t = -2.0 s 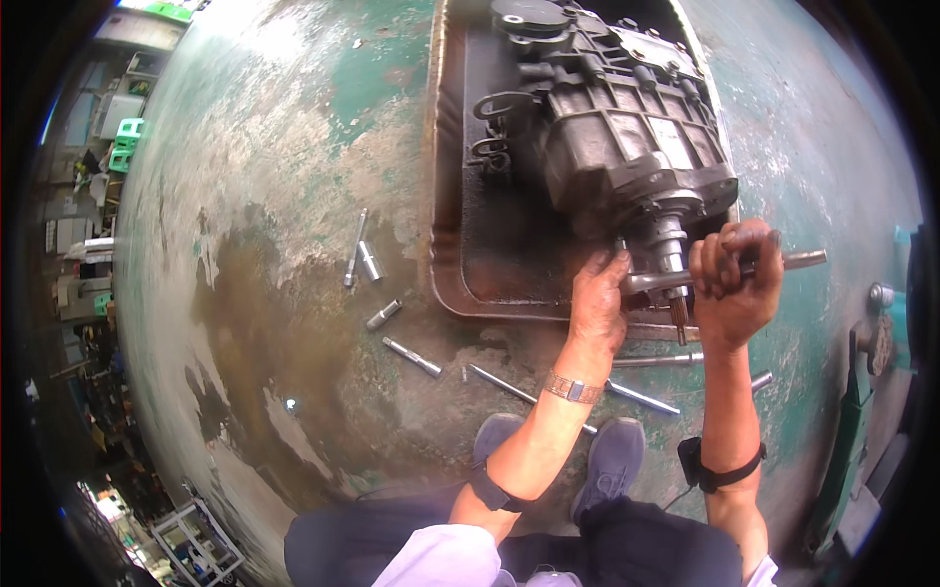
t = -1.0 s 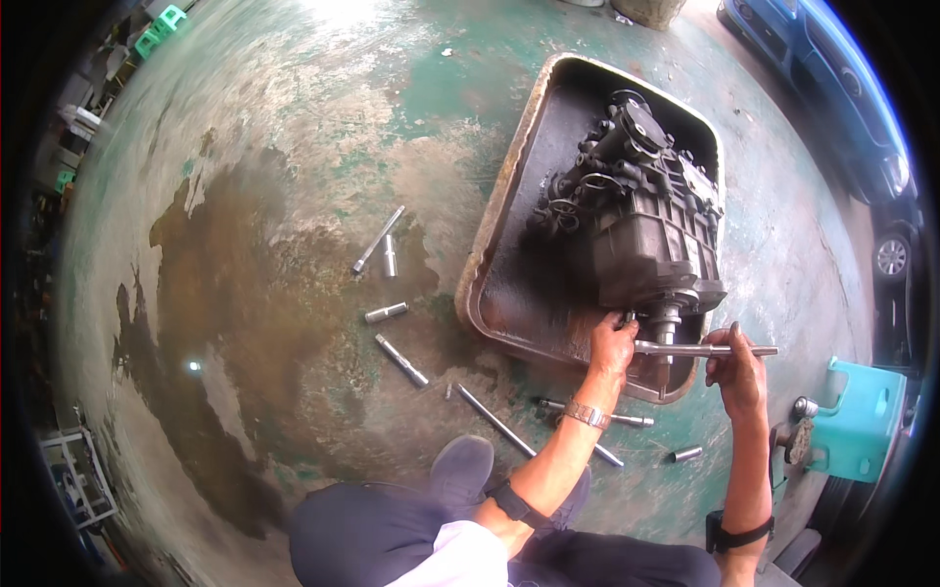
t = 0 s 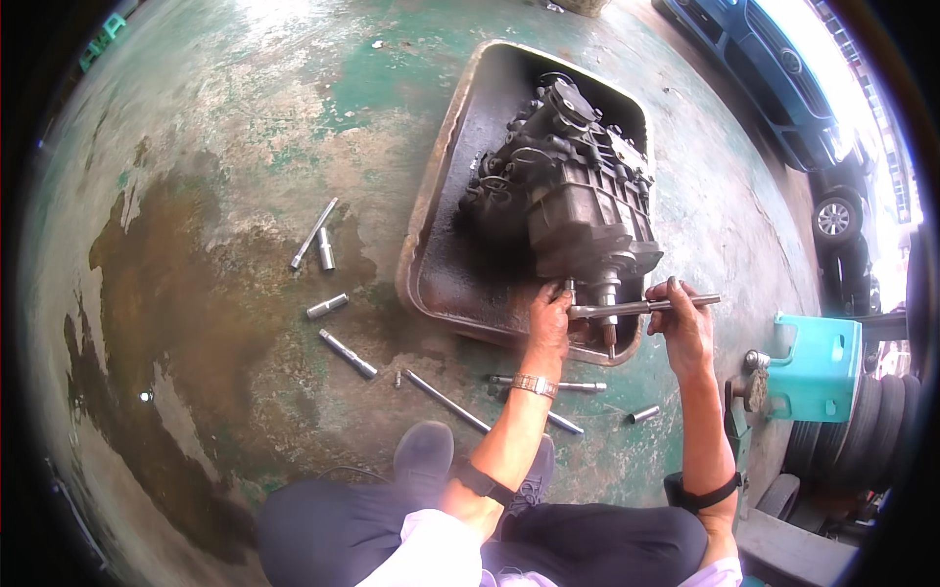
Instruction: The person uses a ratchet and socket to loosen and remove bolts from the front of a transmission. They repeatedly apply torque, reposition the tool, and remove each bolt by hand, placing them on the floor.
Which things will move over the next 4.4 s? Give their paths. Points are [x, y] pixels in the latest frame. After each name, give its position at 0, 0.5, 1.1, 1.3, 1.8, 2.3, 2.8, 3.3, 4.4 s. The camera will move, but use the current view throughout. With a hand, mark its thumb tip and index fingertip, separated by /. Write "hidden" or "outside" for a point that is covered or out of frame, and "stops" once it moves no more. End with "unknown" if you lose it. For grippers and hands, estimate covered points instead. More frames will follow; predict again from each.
large steel ratchet wrench with socket: [643, 307] [645, 309] [647, 299] [645, 303] [629, 304] [639, 287] [511, 312] [616, 293] [605, 296]
left hand: [571, 289]/[571, 280] [571, 290]/[567, 279] [573, 288]/[574, 281] [572, 288]/[574, 280] [566, 288]/[570, 285] [567, 286]/[574, 280] [540, 299]/[549, 297] [561, 290]/[573, 291] [559, 289]/[567, 290]
right hand: [676, 280]/[658, 294] [688, 283]/[670, 298] [692, 272]/[680, 281] [691, 279]/[676, 287] [652, 293]/[641, 296] [675, 262]/[664, 262] [481, 332]/[478, 313] [624, 285]/[615, 287] [593, 293]/[600, 297]

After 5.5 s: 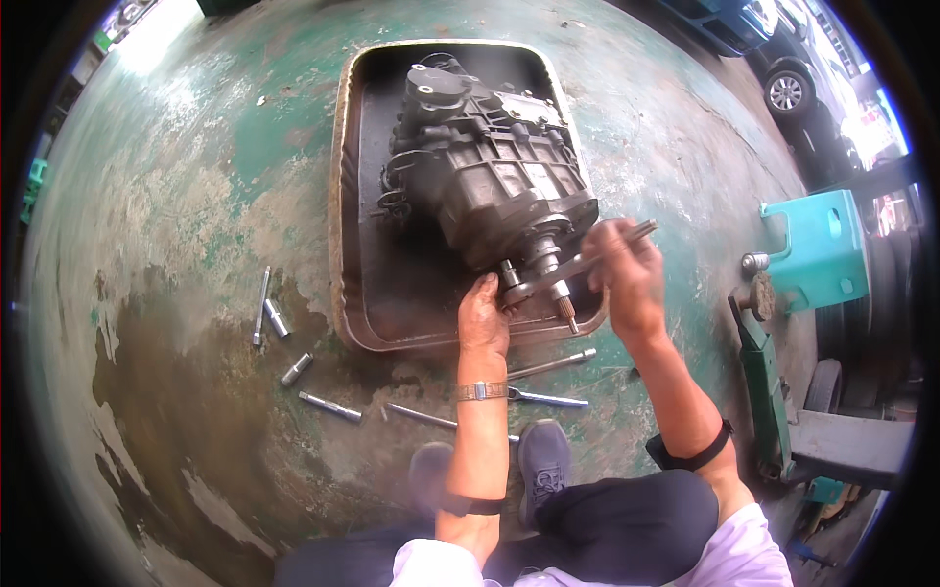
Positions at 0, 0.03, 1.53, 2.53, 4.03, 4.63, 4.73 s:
large steel ratchet wrench with socket: [577, 266] [582, 264] [443, 315] [446, 305] [466, 322] [581, 263] [581, 262]
left hand: [494, 274]/[500, 266] [493, 273]/[498, 266] [488, 292]/[498, 285] [477, 290]/[488, 281] [487, 289]/[497, 284] [496, 265]/[497, 262] [499, 266]/[500, 264]
right hand: [581, 240]/[579, 241] [615, 218]/[608, 222] [415, 339]/[412, 329] [420, 328]/[415, 316] [448, 344]/[456, 331] [607, 230]/[589, 245] [603, 229]/[587, 245]

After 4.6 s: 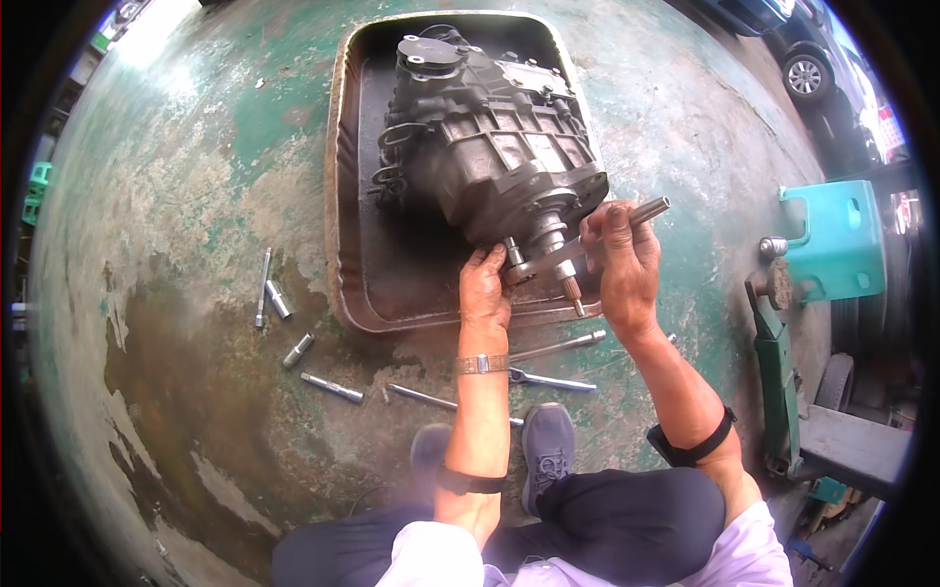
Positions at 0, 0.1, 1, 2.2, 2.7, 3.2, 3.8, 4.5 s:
large steel ratchet wrench with socket: [586, 242] [586, 240] [602, 258] [640, 292] [632, 289] [632, 289] [629, 294] [623, 286]
left hand: [499, 242]/[501, 238] [503, 243]/[503, 240] [514, 252]/[518, 255] [504, 233]/[520, 238] [514, 231]/[521, 239] [518, 229]/[521, 234] [510, 228]/[515, 236] [519, 230]/[530, 227]
right hand: [614, 206]/[595, 222] [610, 205]/[593, 222] [615, 206]/[585, 219] [670, 228]/[633, 236] [656, 229]/[621, 241] [652, 229]/[619, 244] [647, 237]/[613, 248] [644, 225]/[620, 230]

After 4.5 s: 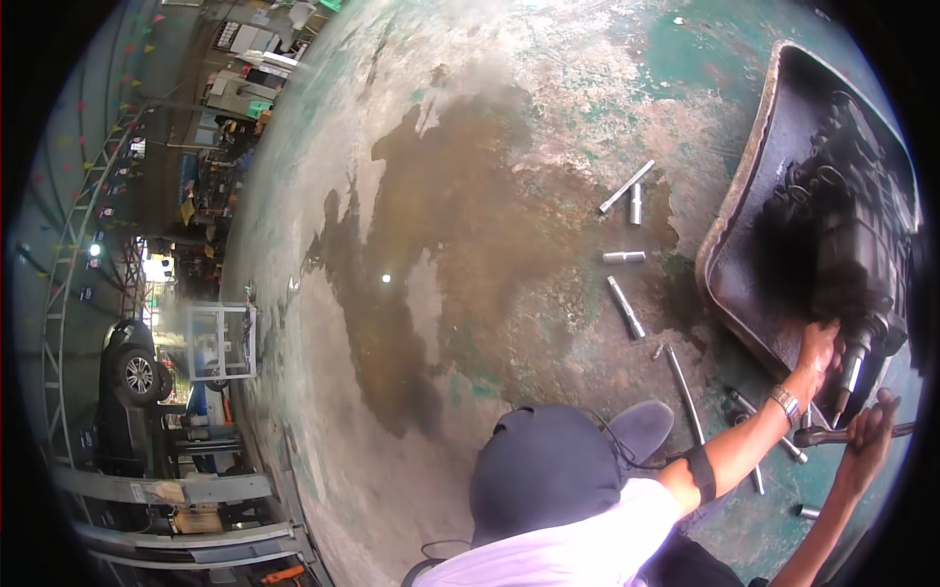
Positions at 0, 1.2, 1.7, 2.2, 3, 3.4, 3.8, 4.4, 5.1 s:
small steel bolt: hidden hidden hidden hidden hidden [778, 305] [721, 321] [656, 335] [656, 335]
left hand: [830, 322]/[837, 327] [831, 320]/[836, 331] [834, 321]/[837, 334] [836, 315]/[835, 322] [834, 322]/[836, 333] [778, 314]/[782, 321] [655, 333]/[673, 340] [719, 334]/[727, 340] [836, 330]/[829, 340]

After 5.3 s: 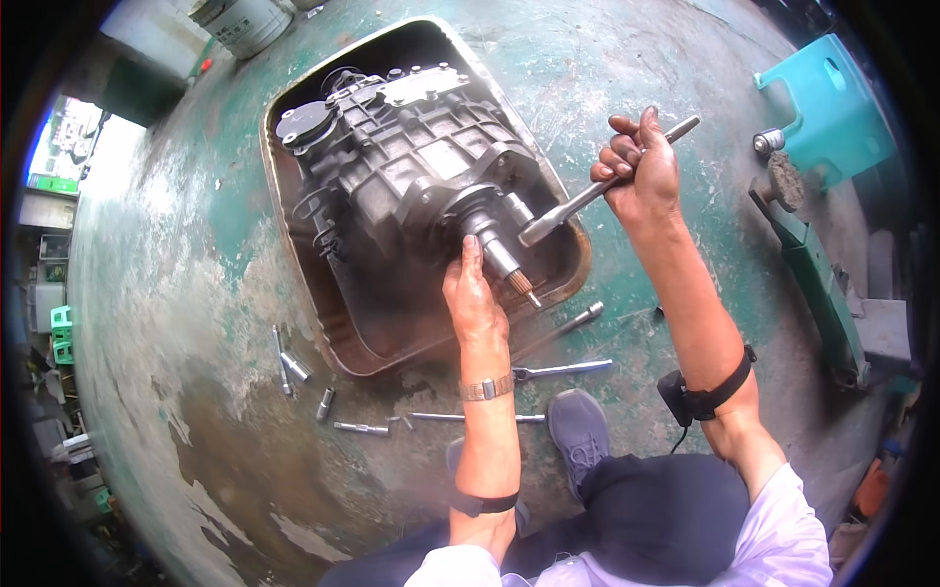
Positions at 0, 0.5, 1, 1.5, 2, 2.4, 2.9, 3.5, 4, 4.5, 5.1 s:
large steel ratchet wrench with socket: [608, 181] [595, 183] [596, 178] [584, 162] [493, 152] [451, 241] [580, 159] [585, 159] [433, 258] [583, 180] [539, 153]
left hand: [472, 237]/[486, 243] [474, 231]/[485, 231] [476, 229]/[491, 232] [479, 230]/[497, 232] [481, 249]/[513, 243] [472, 255]/[501, 250] [478, 247]/[507, 248] [478, 246]/[506, 246] [475, 256]/[503, 252] [480, 246]/[504, 246] [484, 254]/[501, 248]
right hand: [653, 112]/[616, 123] [636, 113]/[604, 124] [631, 103]/[602, 117] [611, 87]/[586, 106] [450, 148]/[452, 164] [426, 256]/[429, 247] [595, 84]/[579, 94] [601, 94]/[579, 107] [401, 260]/[402, 264] [619, 106]/[600, 111] [514, 120]/[496, 142]

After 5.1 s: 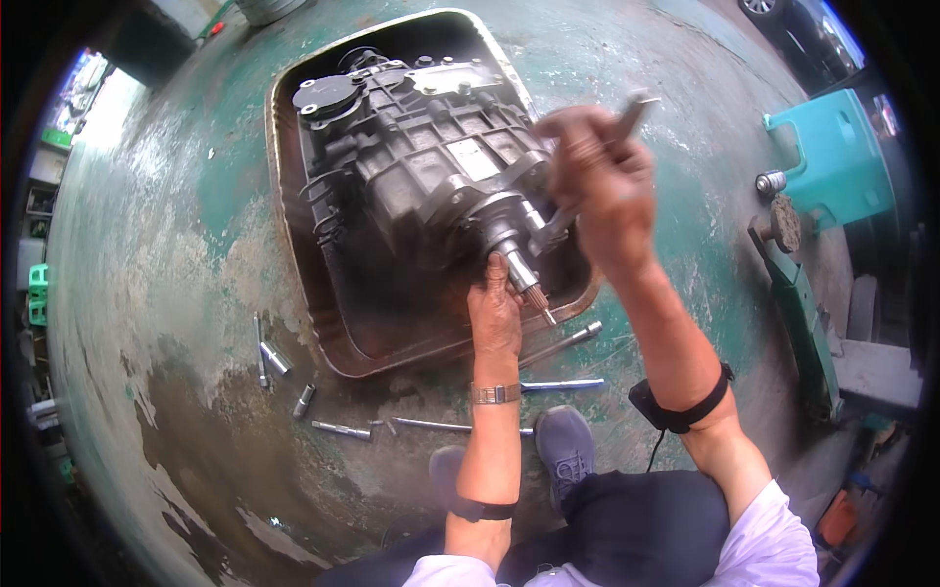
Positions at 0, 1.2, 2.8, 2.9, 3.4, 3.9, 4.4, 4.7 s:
large steel ratchet wrench with socket: [590, 172] [617, 212] [582, 240] [581, 240] [583, 239] [574, 239] [580, 232] [580, 233]
right hand: [572, 134]/[546, 151] [579, 156]/[570, 181] [532, 200]/[542, 222] [531, 200]/[541, 222] [531, 200]/[540, 219] [524, 204]/[533, 218] [530, 194]/[541, 212] [527, 195]/[540, 211]

